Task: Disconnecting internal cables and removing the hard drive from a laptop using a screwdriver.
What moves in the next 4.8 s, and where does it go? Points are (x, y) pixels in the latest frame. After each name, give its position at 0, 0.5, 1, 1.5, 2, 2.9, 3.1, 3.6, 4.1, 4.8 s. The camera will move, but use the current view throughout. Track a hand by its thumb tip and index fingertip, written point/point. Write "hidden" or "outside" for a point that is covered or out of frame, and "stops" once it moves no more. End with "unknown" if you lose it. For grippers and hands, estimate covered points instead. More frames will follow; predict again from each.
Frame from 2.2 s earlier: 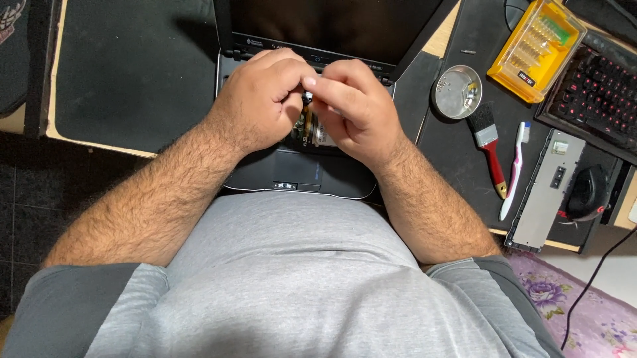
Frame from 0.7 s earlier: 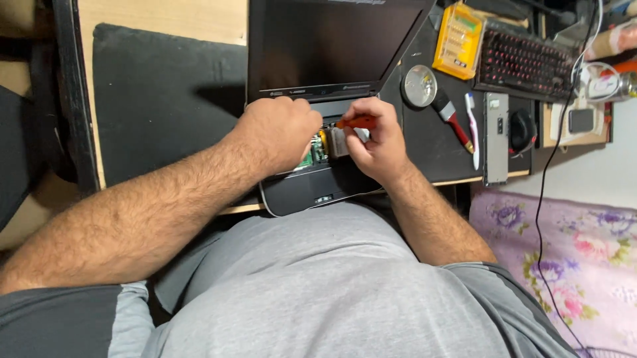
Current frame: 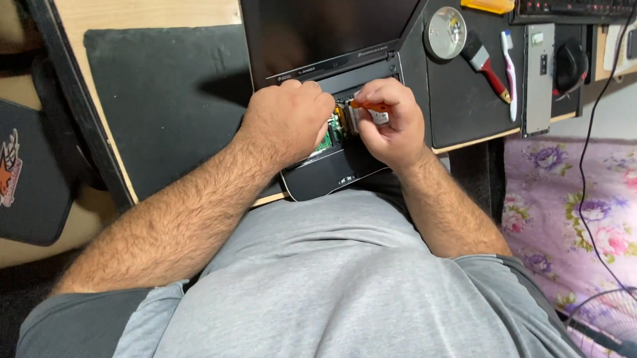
orange-handled screwdriver: (370, 105) (433, 108) (429, 114) (439, 105) (440, 107) (378, 134) (372, 139) (371, 139) stops
left hand: (326, 115)/(316, 114) (329, 117)/(322, 116) (346, 147)/(341, 137) (354, 158)/(353, 136) (329, 184)/(303, 146) (322, 207)/(301, 160) (323, 208)/(302, 160) (359, 159)/(348, 141) (359, 139)/(352, 138) (365, 141)/(357, 136)
right hand: (358, 105)/(370, 101) (418, 110)/(442, 105) (415, 122)/(433, 95) (430, 111)/(443, 90) (427, 116)/(453, 87) (373, 135)/(385, 122) (375, 137)/(376, 130) (380, 158)/(367, 148) (385, 161)/(366, 137) (382, 152)/(375, 141)

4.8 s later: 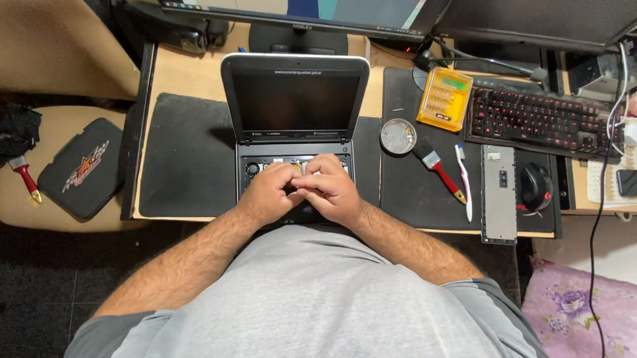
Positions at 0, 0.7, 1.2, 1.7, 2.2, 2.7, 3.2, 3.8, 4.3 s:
orange-handled screwdriver: (298, 184) (292, 187) (289, 190) (291, 193) (291, 190) (293, 190) (296, 186) (318, 181) (334, 203)
left hand: (305, 191)/(299, 185) (307, 190)/(302, 188) (307, 190)/(300, 190) (304, 194)/(302, 190) (308, 194)/(302, 185) (306, 193)/(300, 188) (308, 194)/(298, 184) (299, 191)/(297, 182) (304, 199)/(299, 203)
right hand: (298, 192)/(293, 182) (299, 189)/(289, 183) (298, 189)/(285, 182) (297, 194)/(288, 183) (297, 197)/(291, 189) (298, 199)/(293, 187) (301, 192)/(293, 180) (320, 185)/(319, 172) (316, 208)/(315, 199)

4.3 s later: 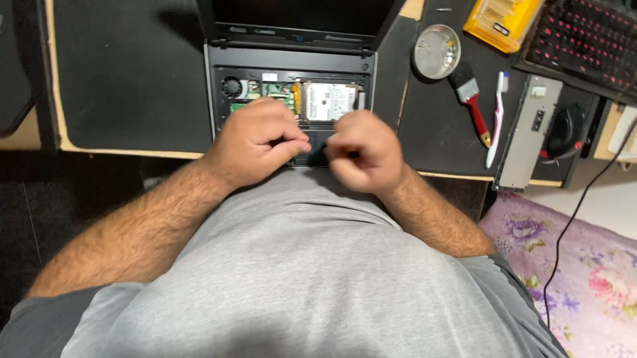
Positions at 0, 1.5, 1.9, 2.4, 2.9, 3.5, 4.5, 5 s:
orange-handled screwdriver: (352, 152) (494, 51) (488, 53) (478, 117) (499, 132) (510, 139) (326, 81) (325, 82)
red-handled paintbrush: (473, 102) (473, 102) (473, 102) (469, 104) (487, 120) (501, 123) (492, 126) (492, 126)
white and pink toothbrush: (497, 119) (497, 119) (497, 119) (497, 119) (506, 94) (518, 111) (499, 133) (499, 133)
left hand: (311, 142)/(303, 146) (208, 84)/(205, 92) (216, 85)/(212, 88) (223, 90)/(218, 87) (221, 92)/(218, 91) (224, 93)/(222, 92) (236, 102)/(230, 94) (237, 103)/(231, 93)
right hand: (327, 155)/(327, 145) (482, 45)/(483, 42) (476, 46)/(476, 42) (467, 117)/(479, 96) (481, 127)/(497, 119) (495, 129)/(505, 135) (317, 82)/(317, 66) (316, 83)/(318, 71)

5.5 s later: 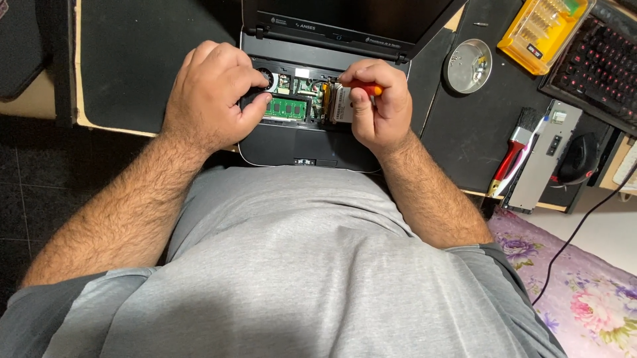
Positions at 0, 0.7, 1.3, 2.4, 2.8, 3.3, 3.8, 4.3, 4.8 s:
orange-handled screwdriver: (364, 88) (360, 88) (363, 86) (361, 85) (421, 89) (438, 97) (427, 97) stops
left hand: (266, 96)/(263, 85) (269, 96)/(263, 85) (268, 97)/(264, 85) (267, 95)/(263, 86) (268, 97)/(263, 85) (265, 93)/(262, 81) (264, 92)/(262, 80) (267, 90)/(261, 82) (381, 116)/(394, 91)
right hand: (355, 88)/(358, 76) (352, 87)/(355, 75) (354, 86)/(357, 74) (349, 84)/(351, 73) (407, 84)/(422, 72) (432, 95)/(446, 83) (420, 97)/(431, 83) (430, 104)/(421, 80) (432, 106)/(427, 89)

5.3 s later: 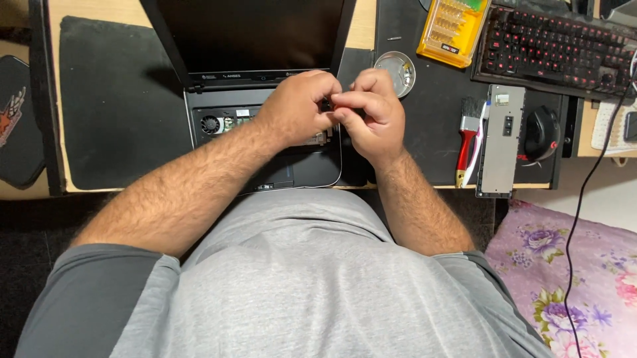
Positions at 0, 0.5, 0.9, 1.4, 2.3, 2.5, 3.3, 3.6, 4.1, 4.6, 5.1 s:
orange-handled screwdriver: (332, 104) (331, 106) (337, 108) (336, 106) (340, 107) (337, 104) (364, 112) (381, 120) hidden hidden hidden
left hand: (344, 111)/(337, 104) (339, 113)/(334, 106) (337, 111)/(338, 109) (340, 111)/(336, 110) (334, 121)/(331, 111) (327, 118)/(332, 112) (332, 128)/(329, 117) (332, 128)/(329, 128) (347, 158)/(345, 157) (327, 173)/(335, 153) (164, 129)/(163, 137)
right hand: (338, 109)/(335, 95) (335, 109)/(333, 99) (339, 108)/(331, 95) (337, 108)/(327, 94) (339, 106)/(334, 95) (339, 114)/(333, 96) (364, 105)/(367, 100) (374, 118)/(370, 120) (344, 157)/(345, 154) (356, 143)/(356, 141) (447, 72)/(448, 72)

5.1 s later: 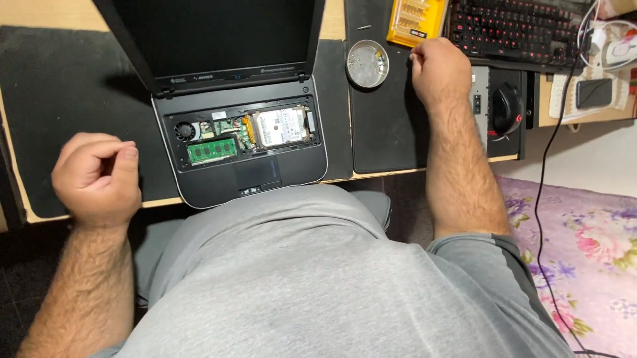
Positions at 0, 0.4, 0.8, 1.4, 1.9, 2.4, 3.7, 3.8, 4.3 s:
orange-handled screwdriver: hidden hidden (419, 106) (325, 133) stops
left hand: (131, 141)/(131, 150) (157, 142)/(155, 148) (167, 142)/(164, 146) (176, 148)/(174, 146) (177, 149)/(174, 146) (178, 148)/(175, 146) (295, 156)/(299, 133) (320, 150)/(329, 134) (339, 140)/(320, 129)
right hand: (415, 57)/(416, 56) (405, 56)/(409, 55) (418, 100)/(424, 88) (333, 134)/(338, 131) (331, 138)/(335, 134) (328, 139)/(333, 134) (337, 139)/(323, 127) (333, 139)/(324, 129) (325, 141)/(329, 132)

